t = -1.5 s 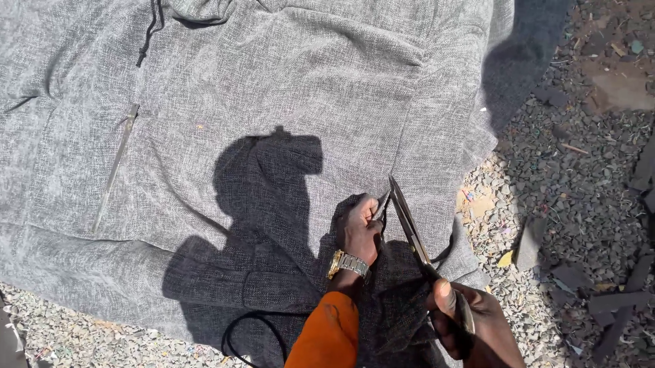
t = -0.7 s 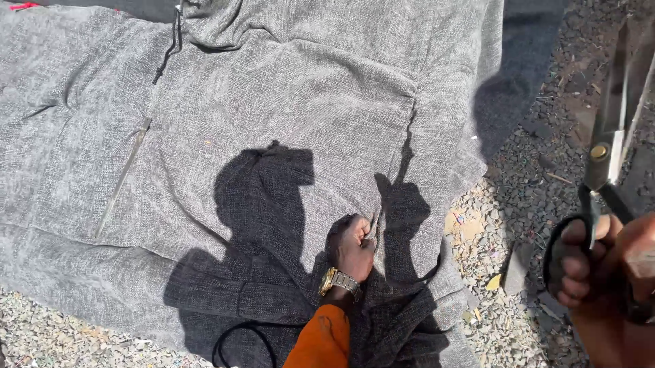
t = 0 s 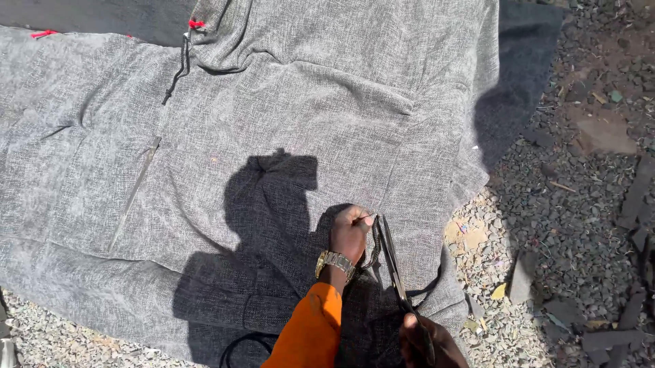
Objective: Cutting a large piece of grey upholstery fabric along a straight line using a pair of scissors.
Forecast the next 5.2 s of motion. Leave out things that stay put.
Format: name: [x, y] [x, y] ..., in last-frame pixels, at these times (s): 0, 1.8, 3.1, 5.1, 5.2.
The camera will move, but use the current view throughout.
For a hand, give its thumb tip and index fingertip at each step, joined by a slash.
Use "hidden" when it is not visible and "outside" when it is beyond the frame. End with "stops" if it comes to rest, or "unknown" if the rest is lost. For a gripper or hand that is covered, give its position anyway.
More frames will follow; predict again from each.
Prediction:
large black-handled scissors: [400, 289] [495, 147] [389, 281] stops
left hand: [369, 221]/[367, 224] [369, 228]/[358, 232] [370, 219]/[371, 202] [381, 202]/[367, 187] [378, 202]/[368, 191]
right hand: [407, 315]/[402, 337] [513, 183]/[467, 220] [391, 297]/[384, 318] [387, 306]/[374, 324] [387, 307]/[375, 322]

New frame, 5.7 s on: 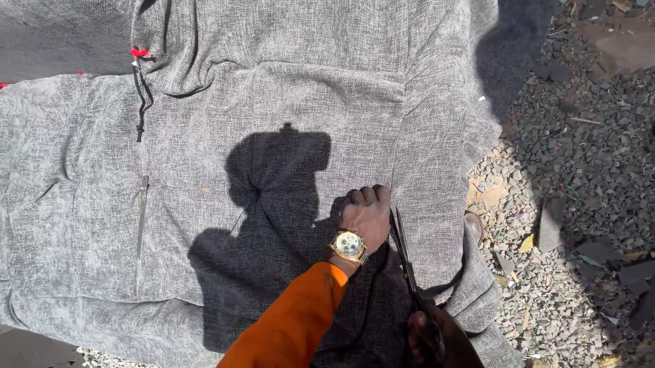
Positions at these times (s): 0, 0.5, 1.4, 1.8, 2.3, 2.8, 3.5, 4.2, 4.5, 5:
large black-handled scissors: [411, 281] [412, 278] [410, 286] [414, 284] [413, 281] [412, 276] [409, 266] [410, 258] [467, 240] [410, 279]
left hand: [376, 213]/[374, 210] [377, 208]/[378, 195] [377, 202]/[377, 203] [376, 200]/[376, 202] [375, 199]/[375, 202] [375, 198]/[374, 200] [371, 202]/[373, 206] [376, 200]/[376, 203] [370, 216]/[371, 219] [378, 208]/[377, 203]
right hand: [417, 314]/[413, 326] [418, 314]/[415, 322] [416, 317]/[411, 331] [418, 314]/[415, 323] [417, 310]/[412, 320] [414, 307]/[414, 323] [415, 306]/[424, 308] [407, 303]/[407, 301] [487, 292]/[456, 285] [422, 316]/[430, 320]

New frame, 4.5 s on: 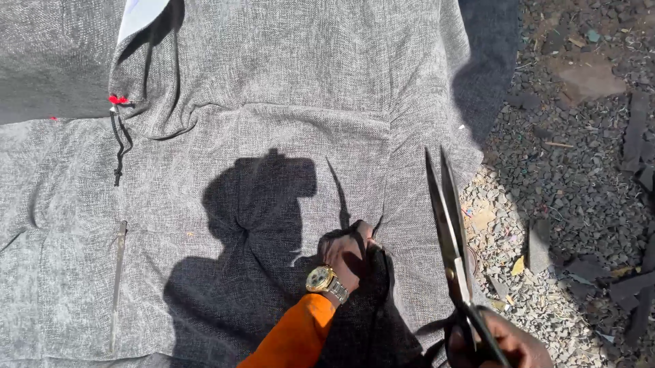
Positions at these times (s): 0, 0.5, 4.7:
large black-handled scissors: [458, 274] [404, 305] hidden
left hand: [358, 244]/[360, 248] [366, 237]/[365, 232] [363, 234]/[369, 240]
right hand: [484, 331]/[451, 321] [419, 344]/[426, 347] unknown

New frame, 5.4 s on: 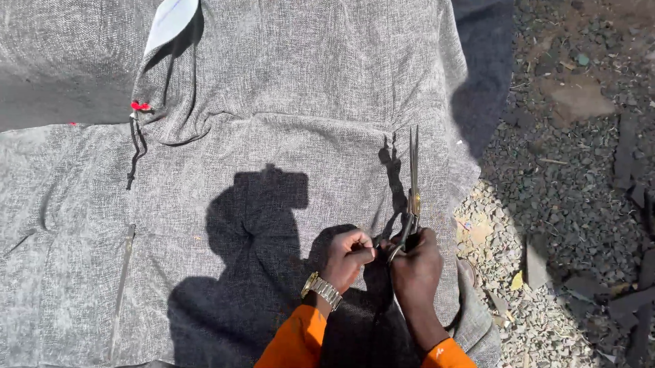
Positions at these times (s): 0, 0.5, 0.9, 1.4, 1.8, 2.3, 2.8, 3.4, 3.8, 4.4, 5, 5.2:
large black-handled scissors: [413, 204] [422, 204] [420, 200] [428, 205] [418, 298] [402, 313] [410, 304] [450, 264] [423, 297] [402, 301] [419, 286] [413, 288]
left hand: [373, 252]/[369, 254] [386, 235]/[385, 240] [379, 245]/[380, 240] [380, 242]/[382, 244] [376, 253]/[376, 252] [375, 250]/[371, 251] [377, 250]/[371, 240] [383, 248]/[371, 257] [380, 246]/[372, 253] [376, 245]/[375, 242] [377, 253]/[374, 259] [385, 232]/[378, 230]
right hand: [382, 244]/[400, 242] [391, 246]/[410, 241] [390, 244]/[411, 237] [393, 243]/[413, 240] [430, 343]/[417, 349] [434, 366]/outside [411, 346]/[415, 354] [447, 313]/[449, 334] [442, 338]/[476, 272] [410, 337]/[408, 345] [442, 304]/[456, 307] [426, 316]/[453, 295]

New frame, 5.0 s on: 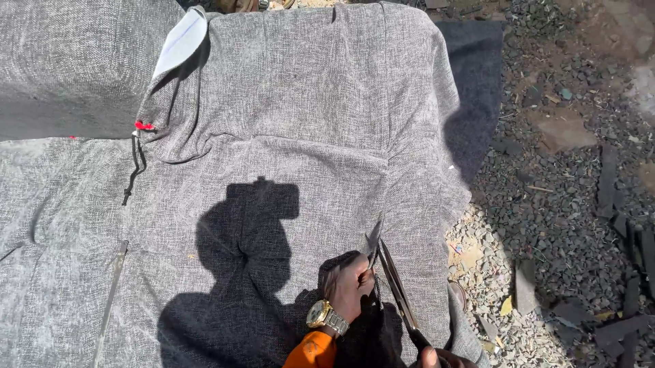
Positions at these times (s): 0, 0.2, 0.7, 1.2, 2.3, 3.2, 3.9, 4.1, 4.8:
large black-handled scissors: [407, 312] [401, 314] [397, 319] [629, 262] [418, 221] hidden [406, 342] [409, 342] [403, 332]
left hand: [368, 276]/[365, 282] [376, 255]/[370, 253] [365, 258]/[366, 254] [366, 256]/[366, 251] [385, 252]/[378, 257] [370, 274]/[360, 266] [354, 263]/[348, 249] [354, 263]/[349, 250] [351, 253]/[344, 245]
right hand: [429, 331]/[443, 334] [413, 343]/[440, 322] [410, 360]/outside [641, 256]/[622, 264] [389, 261]/[398, 254] unknown

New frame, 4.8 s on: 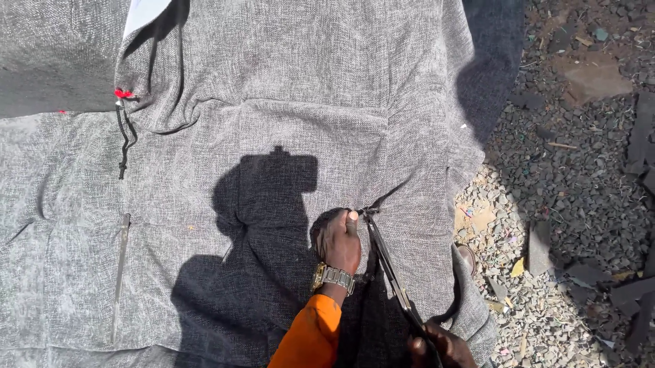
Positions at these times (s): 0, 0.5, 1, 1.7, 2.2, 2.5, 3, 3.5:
large black-handled scissors: [402, 296] [418, 238] [433, 184] [415, 200] [421, 197] stops
long black cord: [376, 280] [376, 280] [376, 280] [376, 280] [385, 274] [389, 282] [384, 251] [416, 240]
left hand: [352, 219]/[346, 210] [357, 220]/[358, 222] [356, 219]/[348, 237] [359, 224]/[354, 236] [361, 231]/[351, 233] [364, 232]/[355, 231] [374, 243]/[367, 232] [365, 227]/[369, 212]

